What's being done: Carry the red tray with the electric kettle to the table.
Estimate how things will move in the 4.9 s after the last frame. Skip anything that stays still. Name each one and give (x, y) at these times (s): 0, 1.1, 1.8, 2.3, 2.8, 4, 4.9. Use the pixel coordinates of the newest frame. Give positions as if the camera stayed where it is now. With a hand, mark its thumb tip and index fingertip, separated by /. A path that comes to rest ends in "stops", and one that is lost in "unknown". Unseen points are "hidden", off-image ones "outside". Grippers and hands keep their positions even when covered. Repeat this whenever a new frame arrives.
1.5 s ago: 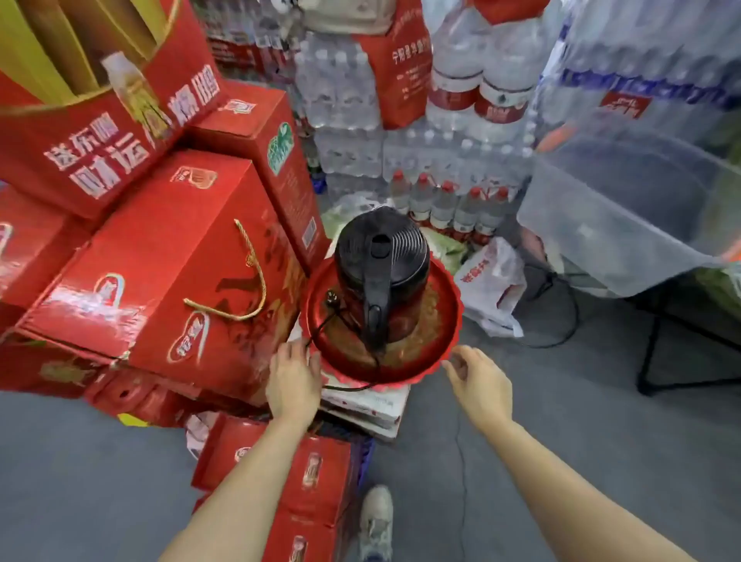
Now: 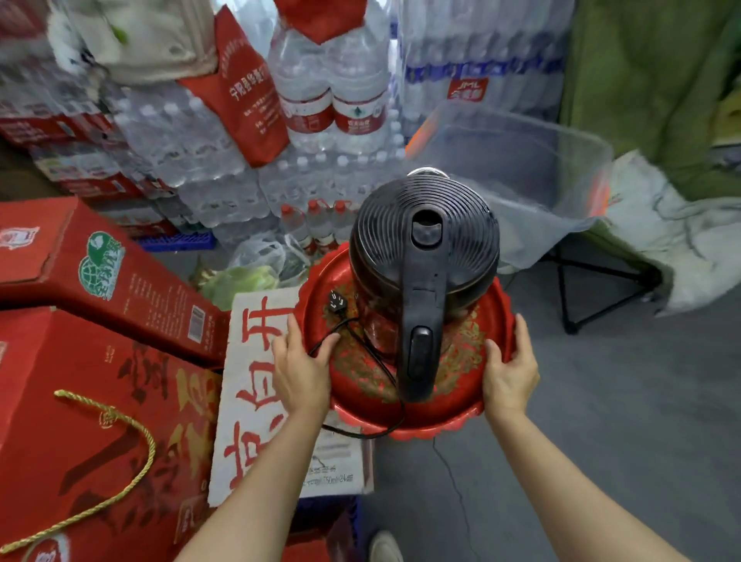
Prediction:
red round tray: (403, 353) outside outside outside outside outside outside
red and black electric kettle: (419, 272) outside outside outside outside outside outside
black kettle base with cord: (353, 336) outside outside outside outside outside outside
left hand: (333, 328)/(287, 312) outside outside outside outside outside outside
right hand: (489, 340)/(517, 313) outside outside outside outside outside outside

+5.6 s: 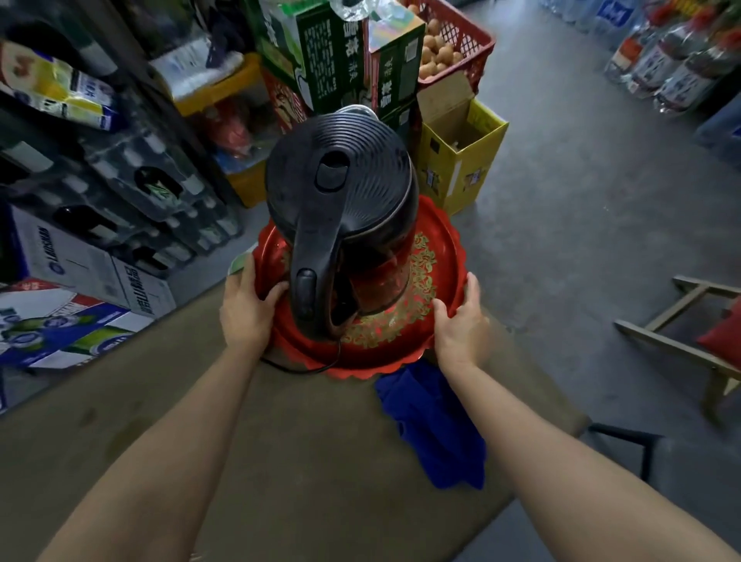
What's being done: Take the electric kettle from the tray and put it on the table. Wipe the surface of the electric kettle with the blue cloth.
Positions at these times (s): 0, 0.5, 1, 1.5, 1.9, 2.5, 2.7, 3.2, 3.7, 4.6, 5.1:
red and black electric kettle: (345, 218) (345, 222) (349, 224) (156, 298) (36, 443) (26, 479) (36, 476) (11, 530) stops
blue cloth: (434, 423) (434, 423) (434, 423) (434, 423) (434, 423) (434, 423) (429, 409) (428, 427) (386, 499) outside hidden
left hand: (276, 278)/(252, 253) (259, 281)/(241, 245) (334, 253)/(288, 232) (97, 366)/(23, 349) outside (15, 560)/outside outside (406, 465)/(371, 402) (399, 538)/(379, 530) unknown
right hand: (440, 296)/(474, 271) (422, 264)/(451, 234) (374, 249)/(412, 199) (198, 333)/(260, 243) (97, 455)/(156, 360) (222, 456)/(226, 397) (393, 444)/(394, 403) (456, 409)/(434, 399) (444, 543)/(434, 477) outside unknown

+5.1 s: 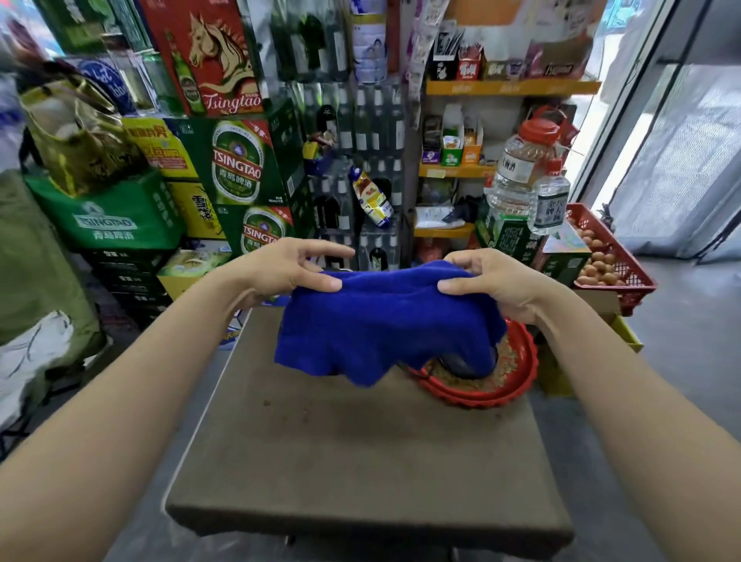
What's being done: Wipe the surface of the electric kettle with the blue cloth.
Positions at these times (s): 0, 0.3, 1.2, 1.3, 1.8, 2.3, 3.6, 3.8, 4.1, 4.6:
red and black electric kettle: (330, 312) (330, 312) (330, 312) (330, 312) (330, 312) (330, 312) (268, 208) (268, 216) (246, 181) (248, 165)
blue cloth: (388, 321) (359, 331) (347, 302) (353, 303) (395, 317) (372, 345) (295, 216) (282, 164) (299, 197) (313, 166)
left hand: (341, 285)/(355, 256) (336, 224)/(360, 202) (292, 278)/(282, 287) (303, 267)/(292, 283) (398, 334)/(397, 334) (308, 324)/(294, 298) (229, 150)/(224, 141) (220, 140)/(216, 124) (149, 96)/(147, 80) (106, 78)/(105, 55)
right hand: (437, 288)/(430, 281) (437, 355)/(412, 339) (415, 294)/(424, 305) (418, 276)/(426, 296) (405, 320)/(375, 319) (397, 342)/(382, 341) (276, 257)/(295, 215) (261, 201)/(275, 150) (292, 225)/(316, 177) (308, 198)/(330, 153)

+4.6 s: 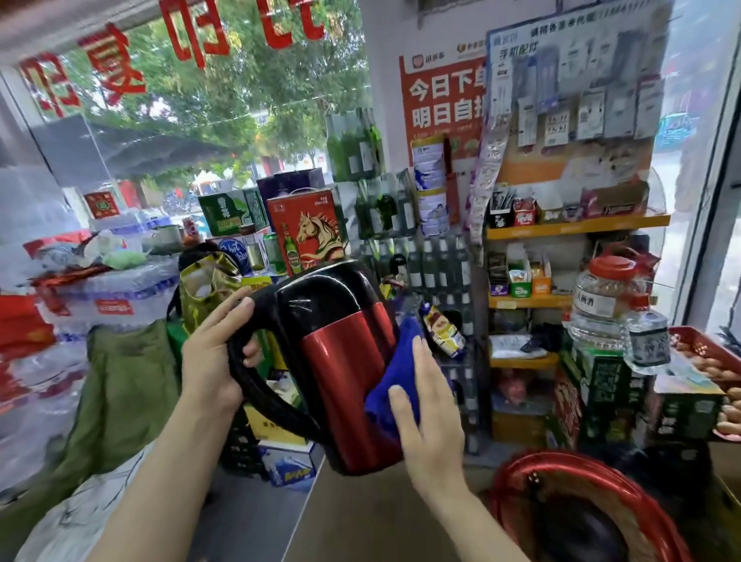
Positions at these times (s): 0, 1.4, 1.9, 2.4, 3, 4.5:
red and black electric kettle: (345, 365) (346, 343) (362, 334) (436, 360) (535, 394) (442, 419)
blue cloth: (399, 377) (380, 290) (437, 294) (505, 303) (585, 347) (500, 468)
left hand: (253, 303)/(255, 288) (267, 277)/(264, 264) (237, 289)/(241, 279) (331, 304)/(352, 304) (399, 301)/(412, 299) (404, 350)/(384, 336)
right hand: (392, 386)/(409, 340) (364, 308)/(389, 258) (428, 262)/(393, 285) (504, 289)/(480, 260) (580, 307)/(557, 259) (476, 465)/(502, 437)

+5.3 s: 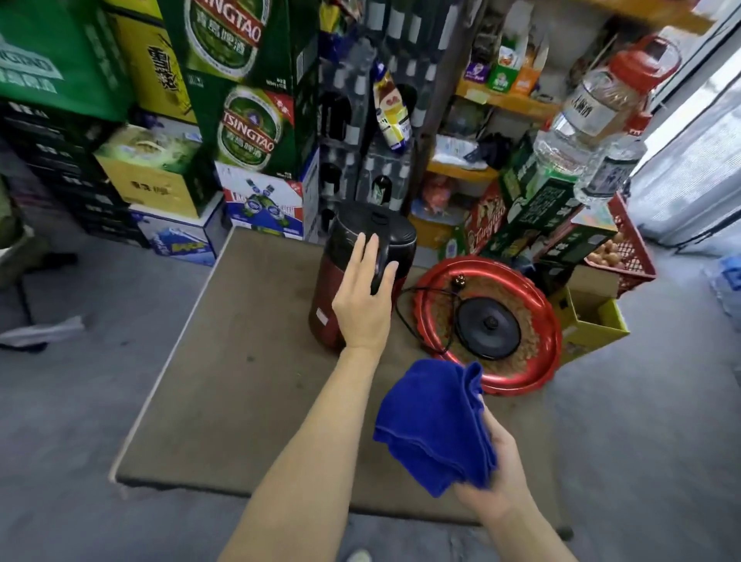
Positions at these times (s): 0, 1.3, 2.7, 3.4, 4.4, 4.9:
red and black electric kettle: (359, 278) (360, 312) (384, 141) (339, 142) (371, 55) (344, 115)
blue cloth: (438, 425) (258, 437) (325, 156) outside outside (133, 109)
left hand: (387, 264)/(368, 240) (232, 416)/(266, 398) (394, 229)/(404, 125) outside unknown
right hand: (470, 394)/(442, 385) (370, 382)/(422, 331) outside outside unknown

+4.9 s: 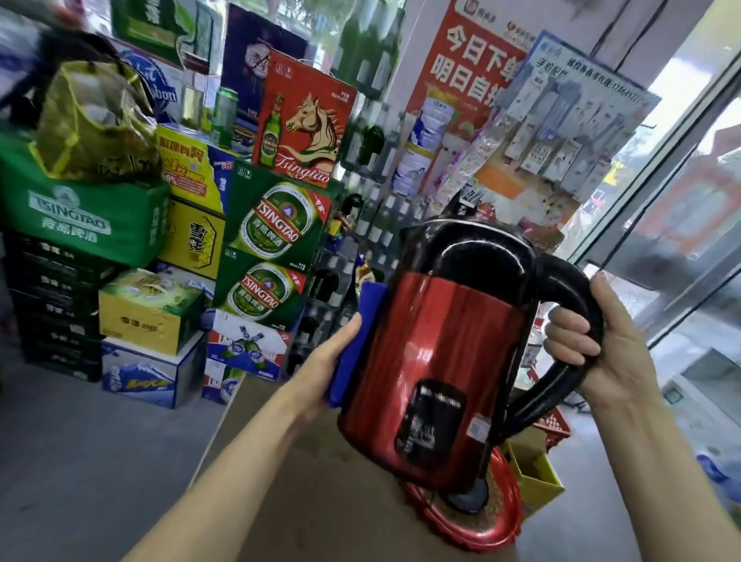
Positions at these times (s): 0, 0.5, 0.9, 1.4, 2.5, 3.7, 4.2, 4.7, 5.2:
red and black electric kettle: (446, 351) (430, 270) (435, 263) (412, 316) (364, 405) (359, 438) (354, 443) stops
blue cloth: (357, 342) (358, 372) (406, 375) (334, 365) hidden (255, 552) outside (388, 468) (371, 479)
left hand: (362, 312)/(401, 337) (355, 320)/(397, 309) (382, 334)/(410, 316) (398, 355)/(348, 321) (323, 383)/(342, 400) (254, 511)/(261, 529) (365, 557)/outside (390, 437)/(392, 406) (390, 447)/(395, 415)
right hand: (568, 275)/(524, 266) (565, 230)/(530, 239) (583, 232)/(557, 239) (525, 292)/(524, 266) (452, 370)/(451, 351) (325, 468)/(360, 449) outside/(348, 557) (376, 469)/(399, 463) (387, 477)/(388, 466)

